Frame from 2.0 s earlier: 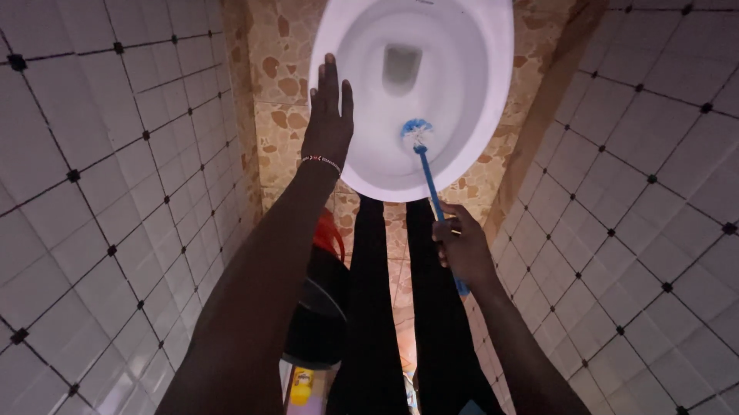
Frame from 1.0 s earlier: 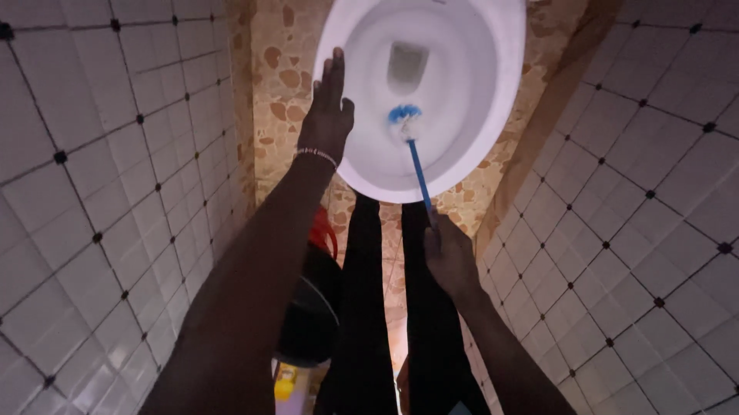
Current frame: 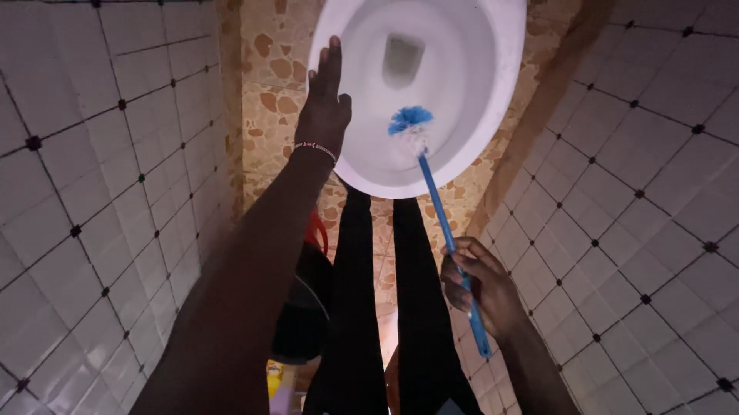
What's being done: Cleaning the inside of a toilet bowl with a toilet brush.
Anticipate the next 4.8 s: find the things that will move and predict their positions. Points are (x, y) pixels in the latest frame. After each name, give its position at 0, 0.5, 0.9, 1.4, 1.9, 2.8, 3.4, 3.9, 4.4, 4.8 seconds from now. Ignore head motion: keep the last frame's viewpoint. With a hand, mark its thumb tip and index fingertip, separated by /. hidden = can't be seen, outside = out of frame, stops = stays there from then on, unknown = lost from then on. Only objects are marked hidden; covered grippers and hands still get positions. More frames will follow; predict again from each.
blue toilet brush with blue and white bristles: (441, 216) (457, 214) (470, 214) (479, 212) (444, 214) (439, 87) (427, 87) (435, 87) (448, 115) (459, 139)
left hand: (337, 99)/(334, 48) (330, 105)/(327, 87) (318, 106)/(318, 106) (329, 106)/(329, 51) (328, 106)/(325, 115) (336, 108)/(319, 58) (356, 120)/(346, 99) (349, 109)/(341, 100) (345, 103)/(339, 107) (339, 103)/(336, 108)
right hand: (460, 256)/(446, 250) (475, 262)/(462, 265) (490, 259)/(471, 267) (498, 255)/(485, 267) (463, 247)/(450, 250) (448, 119)/(454, 127) (458, 109)/(452, 103) (442, 117)/(439, 92) (454, 139)/(453, 123) (466, 164)/(462, 144)

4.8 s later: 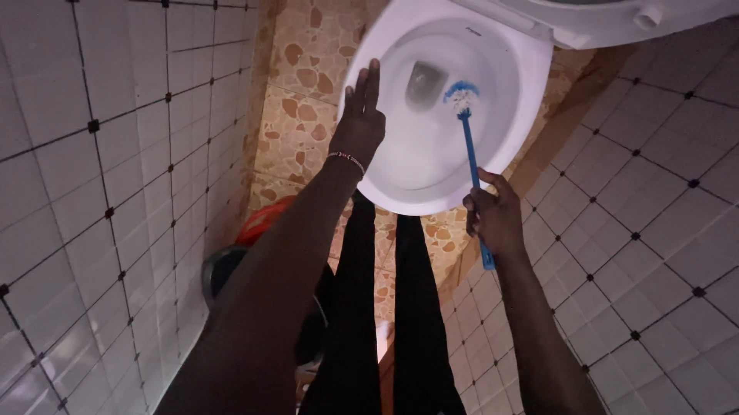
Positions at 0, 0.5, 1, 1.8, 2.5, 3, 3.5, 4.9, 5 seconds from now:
blue toilet brush with blue and white bristles: (473, 165) (449, 131) (477, 171) (423, 212) (441, 174) (403, 159) (437, 121) (442, 162) (439, 157)
left hand: (360, 111)/(355, 115) (364, 114)/(358, 121) (367, 115)/(365, 99) (382, 102)/(379, 67) (378, 109)/(379, 91) (379, 124)/(386, 75) (372, 112)/(378, 69) (375, 110)/(366, 106) (378, 107)/(369, 99)
right hand: (477, 189)/(474, 171) (448, 158)/(448, 134) (486, 192)/(477, 177) (422, 232)/(421, 215) (428, 216)/(424, 200) (423, 202)/(419, 171) (431, 150)/(432, 135) (450, 177)/(451, 163) (443, 187)/(444, 171)

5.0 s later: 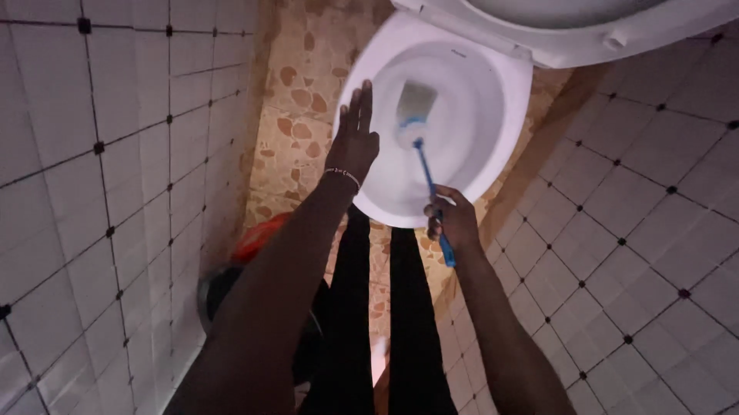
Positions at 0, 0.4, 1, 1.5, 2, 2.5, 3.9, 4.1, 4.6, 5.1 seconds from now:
blue toilet brush with blue and white bristles: (430, 182) (434, 204) (427, 215) (422, 213) (412, 207) (418, 176) (427, 167) (422, 138) (434, 157) (447, 197)
left hand: (369, 139)/(360, 133) (367, 138)/(360, 129) (361, 141)/(362, 101) (361, 140)/(352, 136) (364, 142)/(360, 106) (371, 149)/(370, 105) (364, 143)/(366, 102) (368, 143)/(365, 111) (364, 146)/(356, 144) (359, 147)/(349, 151)
right hand: (436, 210)/(435, 195) (435, 220)/(437, 209) (425, 230)/(425, 220) (424, 233)/(425, 218) (413, 241)/(418, 222) (418, 197)/(420, 177) (430, 181)/(428, 177) (423, 151)/(417, 153) (435, 177)/(431, 170) (453, 207)/(445, 208)

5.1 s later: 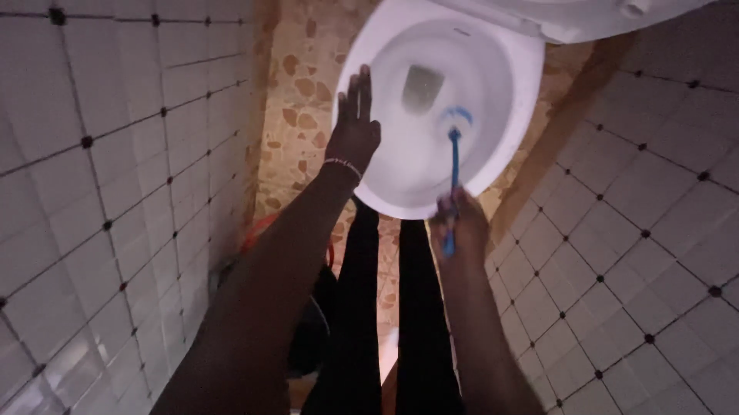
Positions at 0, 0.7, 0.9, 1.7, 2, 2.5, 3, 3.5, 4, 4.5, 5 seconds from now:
blue toilet brush with blue and white bristles: (455, 175) (431, 101) (424, 141) (397, 185) (452, 151) (416, 143) (418, 133) (420, 138) (395, 183) (448, 191) (459, 143)
left hand: (361, 122)/(351, 127) (370, 116)/(364, 72) (366, 114)/(360, 86) (362, 123)/(354, 118) (362, 117)/(354, 122) (365, 123)/(356, 123) (363, 122)/(353, 116) (367, 120)/(358, 99) (361, 120)/(351, 127) (365, 123)/(351, 115) (365, 122)/(352, 125)
right hand: (461, 186)/(452, 187) (436, 105)/(442, 115) (428, 163)/(435, 154) (412, 217)/(412, 199) (464, 188)/(463, 172) (413, 161)/(420, 154) (415, 167)/(421, 155) (419, 164)/(422, 152) (403, 211)/(399, 195) (455, 209)/(450, 206) (470, 157)/(469, 166)

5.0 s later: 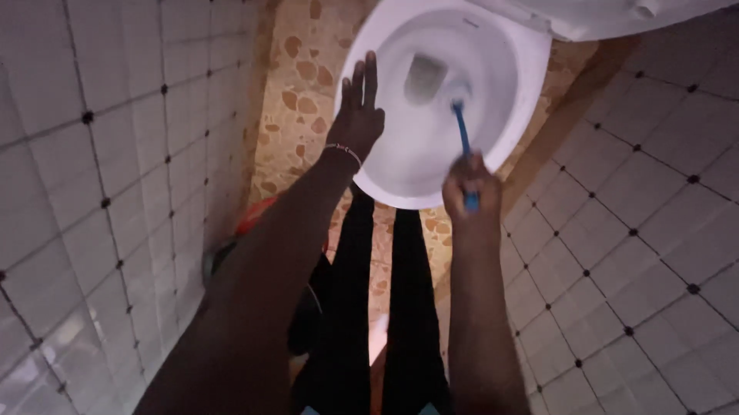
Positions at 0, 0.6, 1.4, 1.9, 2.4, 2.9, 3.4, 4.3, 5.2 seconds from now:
blue toilet brush with blue and white bristles: (464, 138) (440, 93) (429, 119) (443, 113) (439, 123) (440, 103) (431, 108) (412, 142) (440, 104)
left hand: (370, 112)/(356, 114) (383, 99)/(377, 52) (372, 103)/(365, 77) (373, 107)/(362, 109) (380, 106)/(377, 61) (380, 107)/(374, 83) (373, 108)/(365, 98) (367, 104)/(355, 112) (372, 99)/(367, 71)
right hand: (474, 152)/(472, 162) (443, 115)/(442, 112) (417, 141)/(426, 129) (450, 119)/(449, 127) (439, 156)/(442, 138) (435, 130)/(440, 123) (421, 157)/(427, 141) (415, 166)/(419, 155) (435, 128)/(443, 121)

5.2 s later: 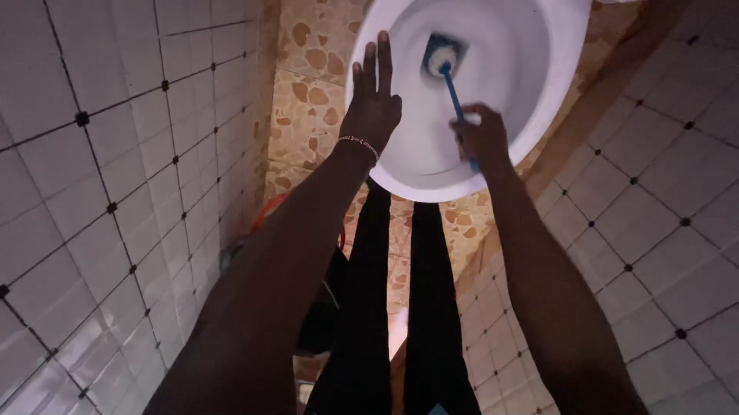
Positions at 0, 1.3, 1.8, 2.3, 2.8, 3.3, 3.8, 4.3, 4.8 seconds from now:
blue toilet brush with blue and white bristles: (455, 99) (447, 149) (446, 148) (446, 147) (445, 146) (445, 146) (450, 116) (448, 124) (448, 107)
left hand: (385, 96)/(380, 67) (386, 92)/(374, 92) (389, 92)/(380, 75) (382, 93)/(373, 94) (383, 91)/(373, 78) (384, 92)/(374, 96) (390, 92)/(378, 96) (395, 94)/(383, 85) (396, 97)/(386, 76)
right hand: (450, 124)/(458, 116) (452, 179)/(451, 162) (447, 180)/(450, 163) (445, 180)/(449, 164) (447, 178)/(450, 164) (446, 179)/(449, 163) (451, 131)/(449, 130) (449, 149)/(446, 136) (437, 120)/(438, 106)

